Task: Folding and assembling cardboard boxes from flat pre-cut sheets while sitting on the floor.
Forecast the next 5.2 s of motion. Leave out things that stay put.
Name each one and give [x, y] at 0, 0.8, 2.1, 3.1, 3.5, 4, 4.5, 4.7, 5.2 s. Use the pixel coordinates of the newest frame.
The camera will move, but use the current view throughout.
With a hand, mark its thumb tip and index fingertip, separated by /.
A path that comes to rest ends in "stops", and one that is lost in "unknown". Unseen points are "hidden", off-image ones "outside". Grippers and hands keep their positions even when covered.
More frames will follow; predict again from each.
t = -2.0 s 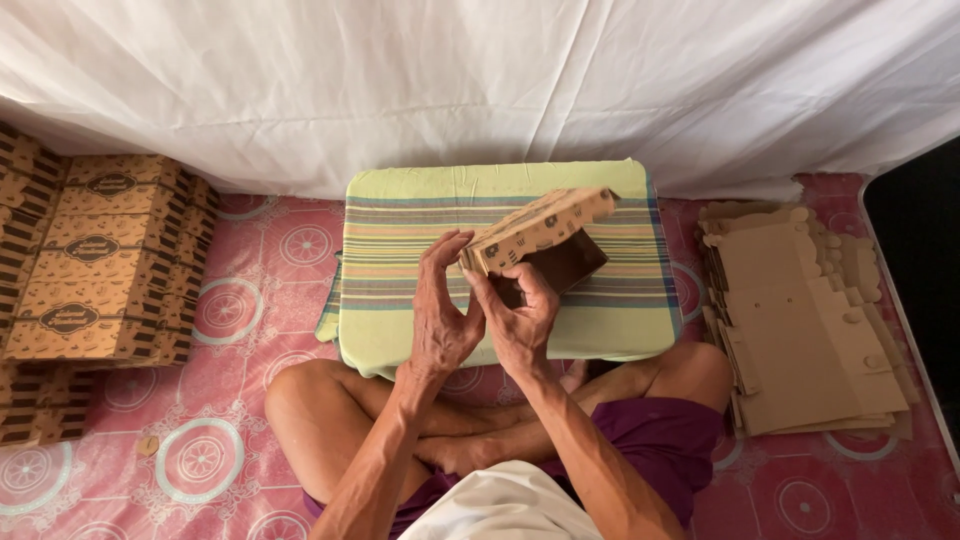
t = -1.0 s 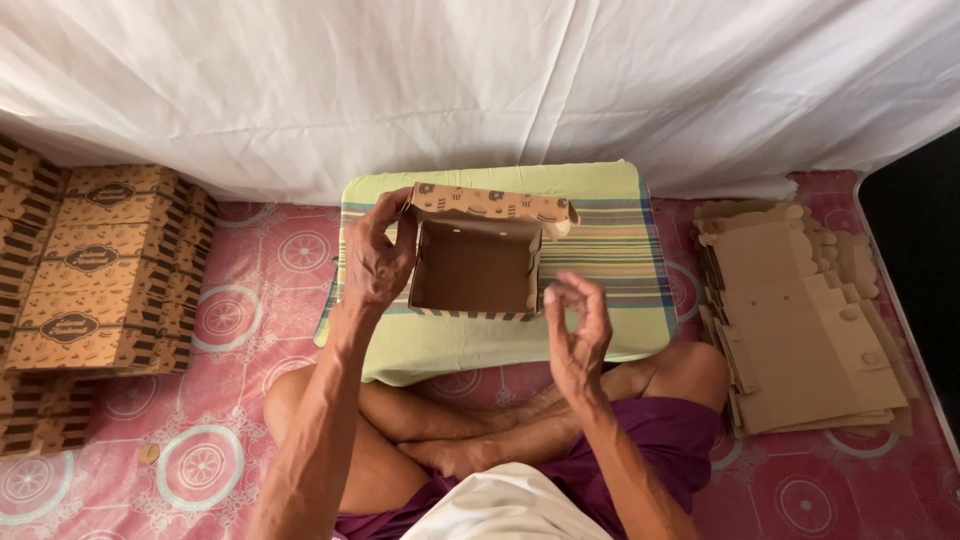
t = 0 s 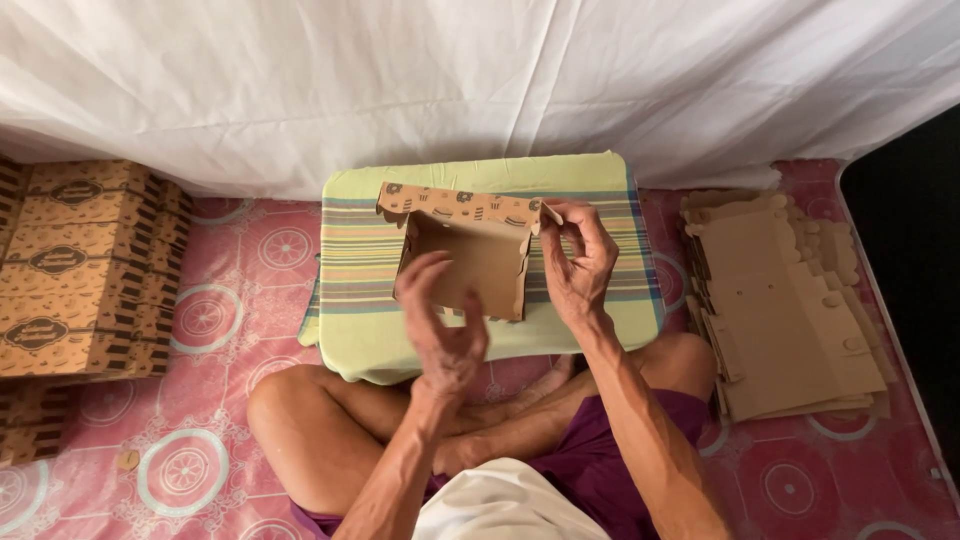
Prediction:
left hand: [470, 280]/[448, 255] [517, 253]/[519, 254] [526, 249]/[520, 250] [524, 247]/[518, 249] [482, 250]/[486, 252] [391, 207]/[392, 179] [395, 201]/[401, 185] [391, 203]/[399, 192] [391, 223]/[394, 174]
right hand: [541, 217]/[542, 214] [542, 239]/[541, 240] [538, 246]/[541, 242] [535, 266]/[548, 232] [542, 245]/[551, 210] [545, 232]/[544, 192] [553, 186]/[540, 159] [550, 187]/[540, 172] [548, 214]/[540, 184]

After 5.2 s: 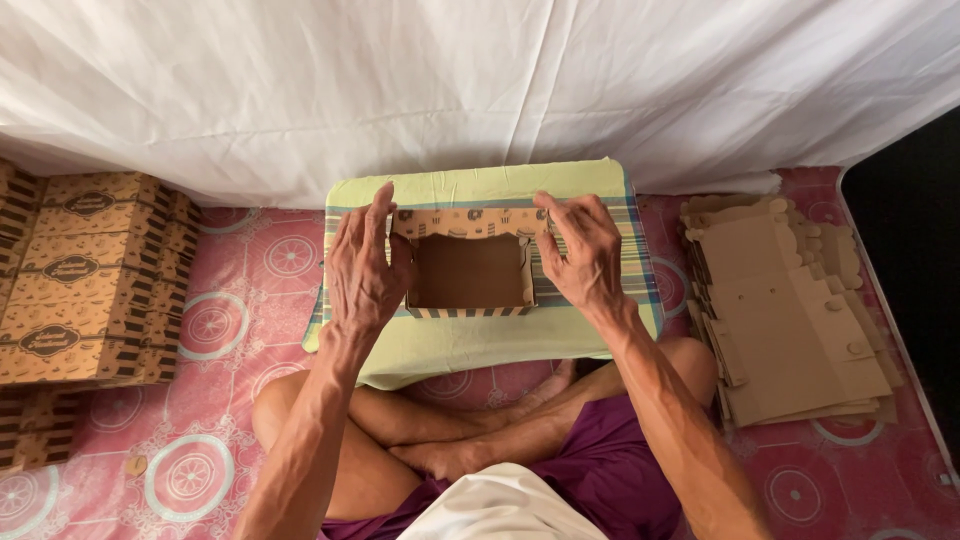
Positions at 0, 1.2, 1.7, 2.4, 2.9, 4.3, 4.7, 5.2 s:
left hand: [390, 229]/[392, 182] [399, 314]/[421, 269] [403, 317]/[419, 270] [442, 315]/[433, 268] [443, 312]/[440, 275] [423, 284]/[406, 311] [415, 258]/[418, 291] [419, 232]/[413, 261]
right hand: [544, 221]/[535, 191] [537, 312]/[515, 280] [540, 311]/[520, 282] [507, 290]/[526, 239] [509, 297]/[506, 250] [497, 271]/[509, 237] [488, 276]/[485, 243] [457, 307]/[488, 239]

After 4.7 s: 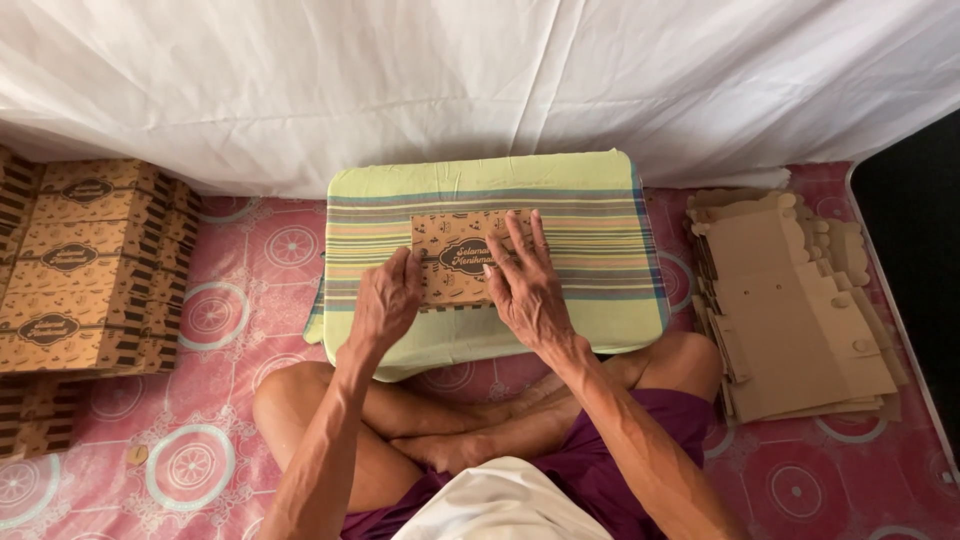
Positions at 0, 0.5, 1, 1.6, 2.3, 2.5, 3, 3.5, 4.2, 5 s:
left hand: [414, 249]/[416, 283] [418, 224]/[411, 253] [417, 280]/[408, 314] [448, 303]/[449, 264] [419, 302]/[438, 266] [421, 304]/[437, 267] [419, 304]/[435, 268] [424, 303]/[433, 267] [401, 279]/[374, 238] [420, 252]/[407, 213]
right hand: [488, 268]/[486, 235] [457, 300]/[489, 231] [461, 302]/[488, 231] [463, 303]/[485, 231] [537, 303]/[524, 281] [537, 301]/[525, 280] [536, 296]/[542, 282] [535, 298]/[539, 299] [552, 263]/[569, 235] [525, 232]/[520, 196]

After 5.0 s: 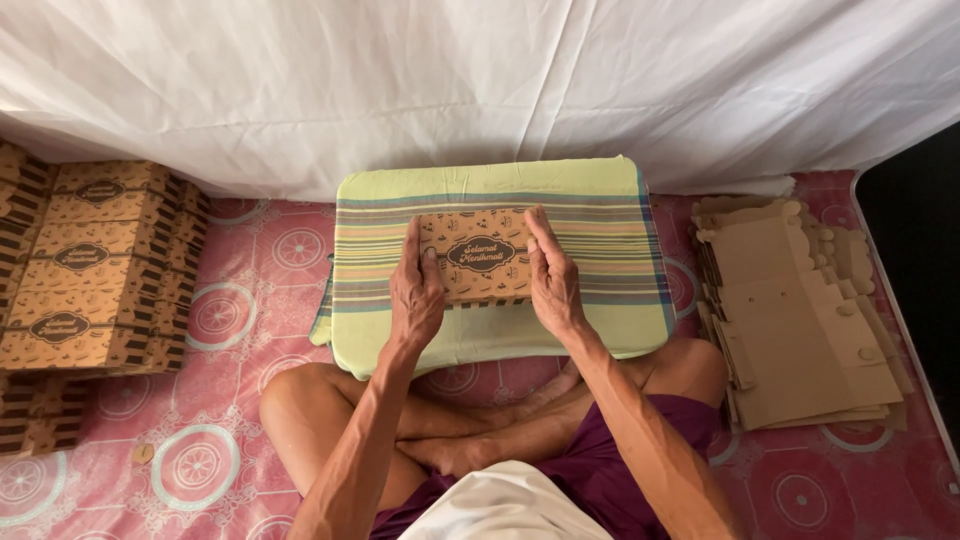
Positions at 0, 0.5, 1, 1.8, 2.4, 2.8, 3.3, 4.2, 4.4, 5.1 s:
printed brown cardboard box: [480, 258] [482, 258] [482, 259] [461, 269] [346, 309] [237, 296] [240, 269] [216, 224] stops
left hand: [427, 257]/[415, 219] [487, 306]/[506, 281] [433, 307]/[451, 285] [420, 337]/[401, 306] [330, 359]/[274, 353] [227, 325]/[171, 352] [235, 279]/[191, 302] [273, 276]/[255, 232] stops
right hand: [532, 238]/[528, 203] [507, 300]/[500, 281] [528, 296]/[515, 285] [502, 325]/[501, 294] [389, 408]/[374, 379] [430, 325]/[413, 307] [427, 325]/[417, 313] [426, 324]/[409, 305] stops

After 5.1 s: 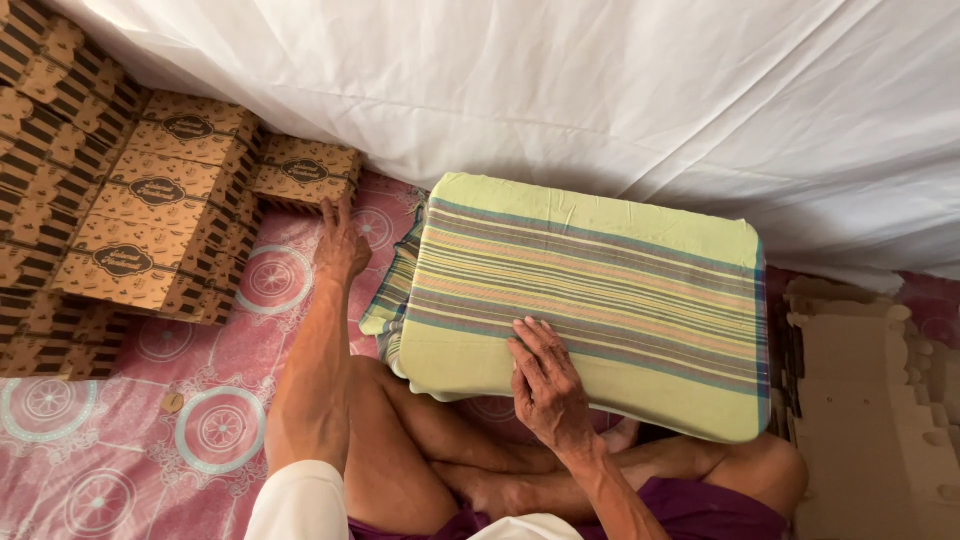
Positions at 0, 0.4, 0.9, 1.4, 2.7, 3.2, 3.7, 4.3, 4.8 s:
flat pre-cut cardboard sheet: [876, 418] [876, 418] [876, 418] [876, 418] [873, 432] [873, 432] [884, 435] [958, 416] [862, 360]
left hand: [349, 242]/[341, 192] [370, 229]/[353, 190] [431, 243]/[422, 228] [506, 309]/[498, 277] [500, 308]/[488, 274] stops
right hand: [518, 362]/[509, 338] [519, 366]/[516, 351] [849, 419]/[847, 404] [819, 448]/[806, 445] [866, 454]/[877, 457] [813, 473]/[835, 453] [838, 476]/[848, 480] outside [908, 405]/[913, 391]

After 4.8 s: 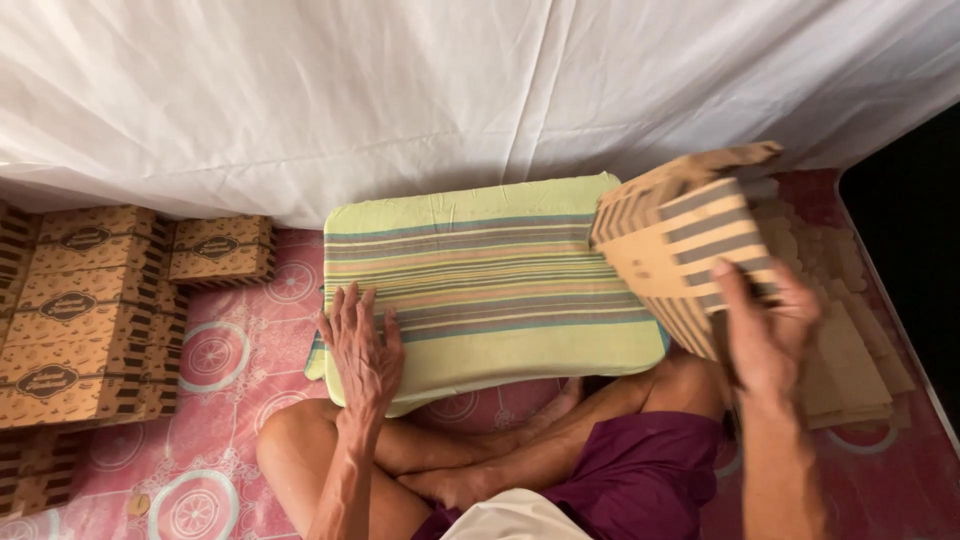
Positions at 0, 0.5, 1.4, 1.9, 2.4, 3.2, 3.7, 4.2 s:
flat pre-cut cardboard sheet: [687, 247] [499, 238] [444, 296] [453, 274] [466, 267] [485, 277] stops
left hand: [392, 316]/[374, 290] [505, 403]/[479, 355] [356, 363]/[362, 314] [307, 303]/[330, 278] [323, 253]/[348, 235] [401, 258]/[395, 263] [393, 259]/[378, 263] [441, 250]/[435, 245]
right hand: [724, 271]/[726, 258] [501, 286]/[505, 258] [549, 241]/[501, 184] [604, 190]/[591, 204] [603, 199]/[574, 198] [599, 221]/[577, 223] [630, 228]/[610, 221] [636, 231]/[616, 217]

